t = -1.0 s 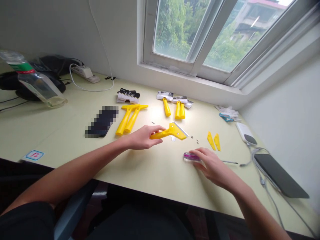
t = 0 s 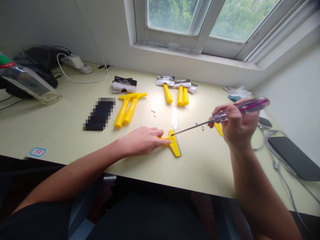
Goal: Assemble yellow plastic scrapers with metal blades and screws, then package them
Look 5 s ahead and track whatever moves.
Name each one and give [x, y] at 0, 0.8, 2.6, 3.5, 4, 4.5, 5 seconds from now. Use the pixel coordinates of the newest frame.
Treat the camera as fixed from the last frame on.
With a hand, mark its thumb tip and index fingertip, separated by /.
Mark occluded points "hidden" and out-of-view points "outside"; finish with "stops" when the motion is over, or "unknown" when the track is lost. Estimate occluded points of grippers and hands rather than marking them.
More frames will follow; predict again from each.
yellow plastic scraper: [167, 141] [167, 142] [167, 139] [165, 134] stops
screwdriver with clear purple handle: [220, 117] [218, 119] [209, 106] [198, 100] [201, 100] [201, 100] [217, 100]
metal scraper blade: [178, 143] [178, 144] [178, 142] [176, 135] stops
left hand: [159, 143]/[170, 143] [158, 143]/[172, 143] [157, 141]/[170, 141] [160, 137]/[168, 135] stops
right hand: [227, 106]/[235, 107] [226, 104]/[231, 108] [217, 72]/[225, 81] [197, 82]/[189, 66] [204, 67]/[211, 75] [203, 85]/[198, 82] [227, 85]/[221, 83]

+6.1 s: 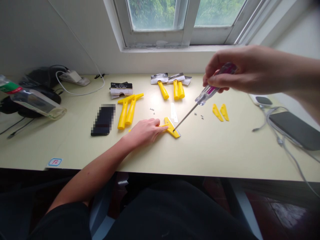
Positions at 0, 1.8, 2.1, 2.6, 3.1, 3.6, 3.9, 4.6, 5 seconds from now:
yellow plastic scraper: [165, 128] [165, 127] [165, 127] [166, 127] [168, 126] [166, 126] [165, 126] [164, 126] [161, 123]
screwdriver with clear purple handle: [203, 97] hidden [198, 97] [193, 97] [137, 181] [148, 181] [187, 160] [191, 146] [211, 126]
left hand: [162, 131]/[169, 129] [161, 131]/[168, 128] [161, 131]/[168, 129] [161, 131]/[168, 128] [163, 135]/[168, 129] [161, 131]/[168, 128] [161, 130]/[168, 127] [159, 130]/[167, 127] [155, 127]/[163, 123]

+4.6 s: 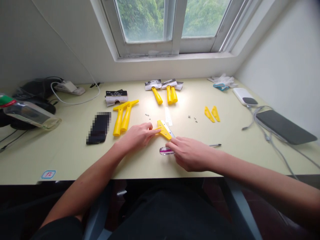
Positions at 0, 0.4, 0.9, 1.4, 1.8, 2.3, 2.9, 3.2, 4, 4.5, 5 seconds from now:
screwdriver with clear purple handle: [185, 149] [202, 127] [192, 138] [191, 139] [215, 105] [199, 107] [202, 107] [201, 108] [176, 101] [179, 104] [179, 105]
left hand: [154, 134]/[162, 131] [150, 131]/[157, 127] [150, 131]/[158, 126] [149, 131]/[156, 127] [150, 135]/[159, 133] stops
right hand: [178, 155]/[170, 151] [182, 133]/[185, 130] [175, 140]/[170, 127] [180, 144]/[178, 142] [221, 89]/[230, 73] [204, 101]/[213, 88] [207, 99]/[213, 90] [204, 99]/[211, 90] [182, 86]/[175, 83] [170, 78]/[172, 77] [182, 96]/[170, 84]

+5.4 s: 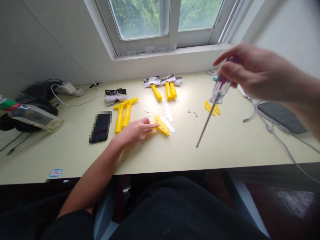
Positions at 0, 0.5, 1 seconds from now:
yellow plastic scraper: [156, 125] [150, 119] [148, 118]
screwdriver with clear purple handle: [217, 99] [199, 130] [201, 138]
left hand: [151, 130]/[159, 126] [147, 125]/[155, 120] [145, 124]/[153, 118]
right hand: [217, 69]/[211, 67] [178, 114]/[182, 112] [174, 133]/[161, 119]

